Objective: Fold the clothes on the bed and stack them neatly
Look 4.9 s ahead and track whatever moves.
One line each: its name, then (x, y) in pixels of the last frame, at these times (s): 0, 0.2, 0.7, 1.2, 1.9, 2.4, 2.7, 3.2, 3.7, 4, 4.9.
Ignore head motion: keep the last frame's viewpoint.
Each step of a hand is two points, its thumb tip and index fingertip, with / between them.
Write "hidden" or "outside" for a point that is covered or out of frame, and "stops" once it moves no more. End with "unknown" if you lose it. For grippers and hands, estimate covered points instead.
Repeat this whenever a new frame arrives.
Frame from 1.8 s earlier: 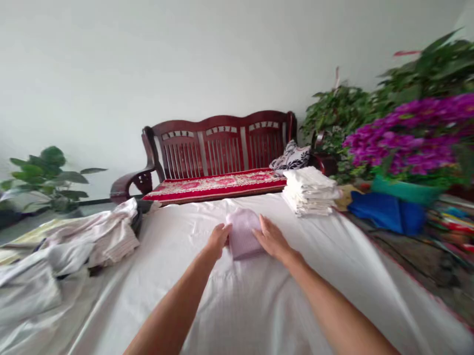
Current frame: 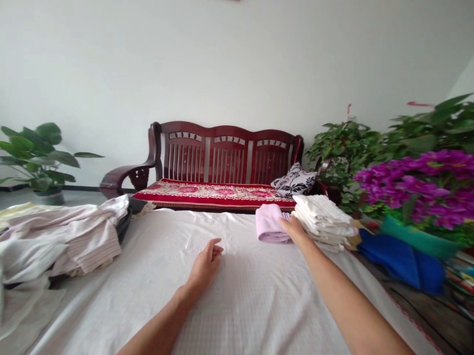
light gray ribbed pants: (28, 259) (28, 259) (28, 259) (28, 259) (28, 259) (28, 259) (28, 259) (28, 259) outside outside (155, 276)
left hand: (218, 257)/(222, 242) (219, 257)/(222, 242) (219, 259)/(226, 251) (219, 259)/(228, 254) (232, 273)/(233, 257) (191, 298)/(196, 274) (165, 282)/(176, 266) outside outside outside (167, 297)/(173, 281)
right hand: (279, 217)/(282, 218) (281, 220)/(286, 217) (266, 223)/(269, 214) unknown

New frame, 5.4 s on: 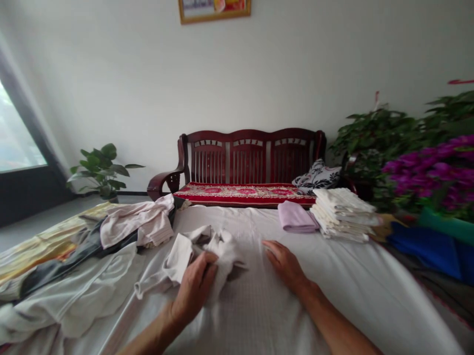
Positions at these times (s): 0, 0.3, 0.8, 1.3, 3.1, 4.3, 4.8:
light gray ribbed pants: (201, 254) (215, 266) (208, 273) (230, 267) (243, 258) (251, 266) (255, 269)
left hand: (215, 265)/(219, 266) (220, 272)/(229, 267) (187, 252)/(188, 239) (171, 245)/(168, 238) (179, 258)/(188, 249) (192, 283)/(203, 276) (169, 253)/(169, 251)
right hand: (268, 251)/(260, 243) (260, 263)/(252, 251) (236, 292)/(225, 284) (284, 241)/(283, 235) (299, 239)/(296, 244) (301, 238)/(302, 237) (314, 245)/(310, 239)

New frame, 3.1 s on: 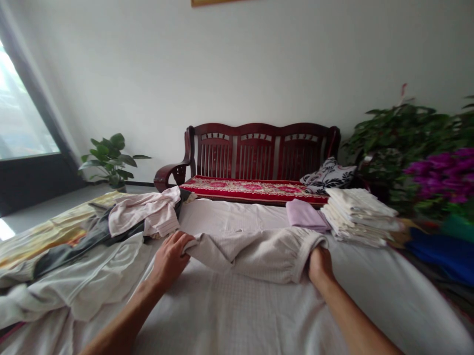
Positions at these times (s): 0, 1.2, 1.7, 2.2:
light gray ribbed pants: (250, 255) (261, 265) (262, 268) (259, 265)
left hand: (185, 252)/(194, 242) (198, 278)/(208, 271) (174, 245)/(174, 243) (183, 231)/(183, 227)
right hand: (309, 239)/(306, 244) (313, 239)/(313, 237) (326, 246)/(321, 240) (326, 245)/(322, 244)

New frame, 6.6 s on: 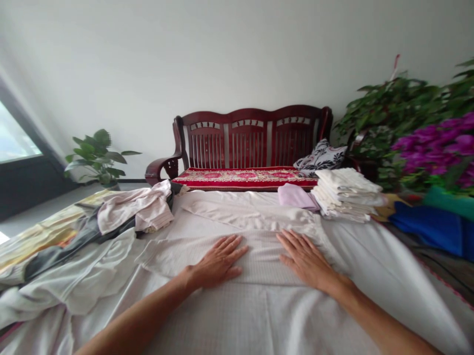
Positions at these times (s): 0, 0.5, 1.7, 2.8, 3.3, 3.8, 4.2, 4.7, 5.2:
light gray ribbed pants: (256, 244) (256, 244) (256, 244) (256, 244) (256, 244) (256, 244) (248, 238) (247, 236) (244, 236)
left hand: (242, 271)/(249, 248) (173, 257)/(177, 242) (267, 236)/(264, 229) (299, 284)/(300, 256) (302, 295)/(306, 263) (292, 276)/(300, 268) (280, 250)/(283, 233) stops
right hand: (281, 256)/(276, 237) (287, 252)/(285, 236) (294, 295)/(292, 300) (322, 238)/(327, 234) (309, 239)/(305, 228) (312, 230)/(304, 228) (288, 206)/(289, 205) (286, 198)/(287, 198) (276, 207)/(273, 208)

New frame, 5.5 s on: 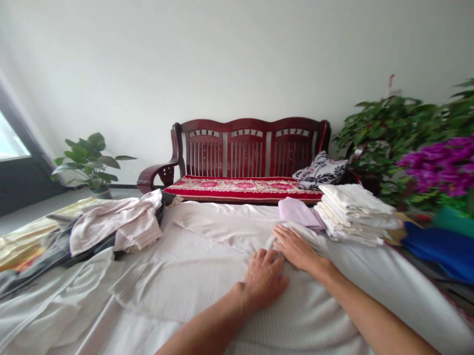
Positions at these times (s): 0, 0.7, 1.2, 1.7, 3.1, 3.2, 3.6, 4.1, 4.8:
left hand: (287, 276)/(288, 262) (234, 234)/(234, 223) (203, 220)/(201, 214) (190, 214)/(189, 212) (220, 217)/(222, 209) (217, 217)/(220, 210) (246, 243)/(251, 234) (245, 242)/(249, 229) (268, 249)/(268, 233)
right hand: (276, 242)/(270, 231) (270, 250)/(265, 236) (270, 250)/(265, 236) (271, 250)/(266, 236) (271, 249)/(266, 235) (272, 247)/(266, 235) (253, 288)/(254, 279) (254, 293)/(259, 297) (297, 246)/(294, 236)

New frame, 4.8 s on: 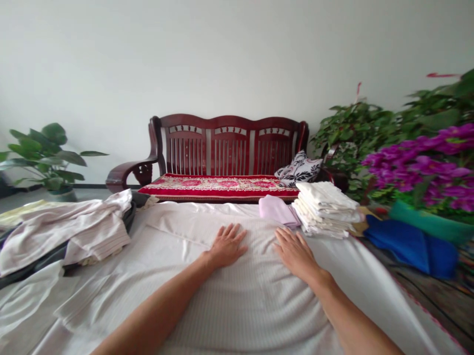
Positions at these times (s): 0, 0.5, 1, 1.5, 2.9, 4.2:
left hand: (247, 248)/(247, 232) (207, 232)/(208, 220) (172, 247)/(177, 232) (161, 333)/(183, 288) (152, 324)/(170, 288) (144, 302)/(157, 266)
right hand: (274, 243)/(272, 234) (282, 242)/(278, 237) (281, 241)/(278, 234) (233, 298)/(223, 272) (234, 288)/(224, 264) outside/(141, 315)

